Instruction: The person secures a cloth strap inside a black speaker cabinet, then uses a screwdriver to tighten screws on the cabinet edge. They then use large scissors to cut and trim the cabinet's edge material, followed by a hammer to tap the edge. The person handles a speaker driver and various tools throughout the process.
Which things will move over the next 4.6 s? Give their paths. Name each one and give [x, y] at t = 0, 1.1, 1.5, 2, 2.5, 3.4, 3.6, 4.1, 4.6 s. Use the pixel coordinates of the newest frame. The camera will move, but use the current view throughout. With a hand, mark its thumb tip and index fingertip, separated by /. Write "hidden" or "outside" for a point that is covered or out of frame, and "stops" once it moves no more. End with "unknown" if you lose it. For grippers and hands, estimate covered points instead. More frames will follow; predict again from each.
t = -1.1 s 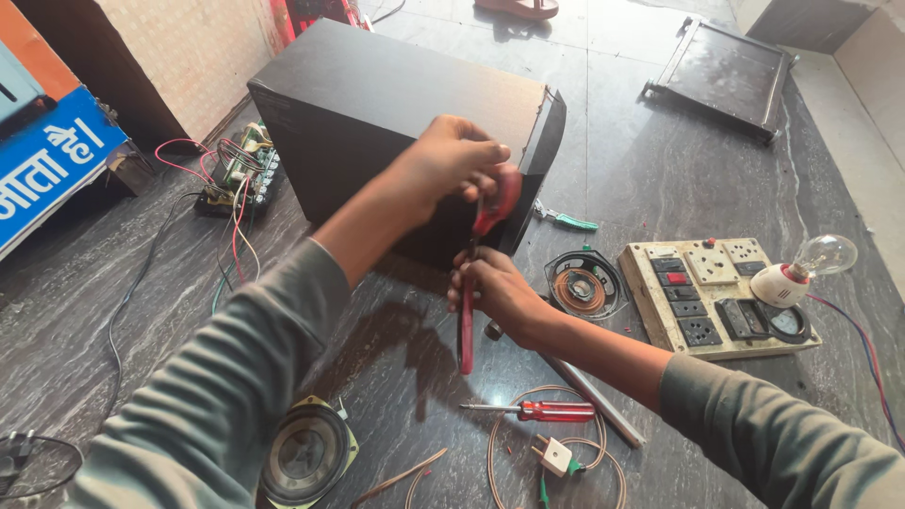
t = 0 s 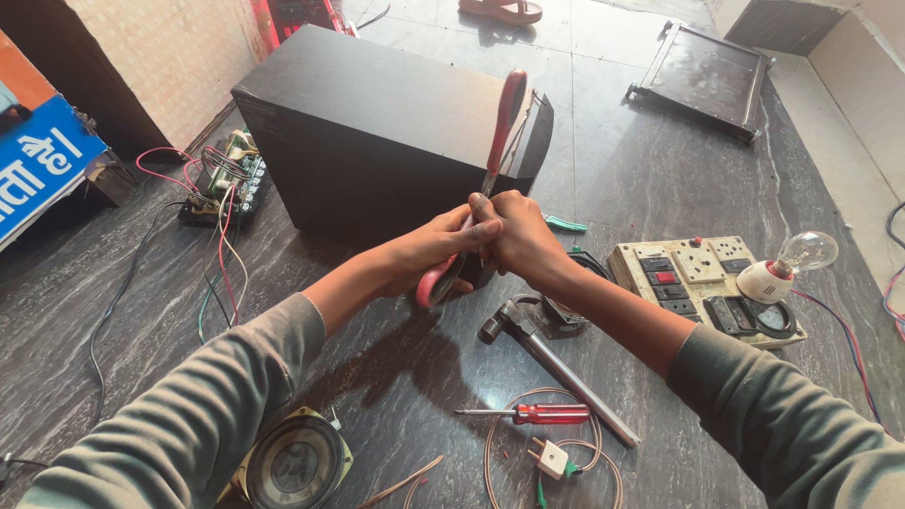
large red-handled scissors: [481, 205] [471, 192] [482, 181] [487, 188] [495, 188] [490, 194] stops
left hand: [496, 222]/[496, 233] [470, 213]/[462, 202] [467, 209]/[484, 169] [476, 222]/[492, 160] [502, 210]/[495, 174] [499, 192]/[493, 176] [499, 194]/[492, 176] [498, 197]/[491, 179] [497, 200]/[494, 183]
right hand: [472, 193]/[478, 244] [494, 136]/[486, 117] [516, 157]/[503, 146] [513, 154]/[501, 149] [515, 155]/[507, 150] [520, 142]/[512, 135] [534, 163]/[543, 141] [538, 352]/[538, 320] [526, 351]/[534, 348]

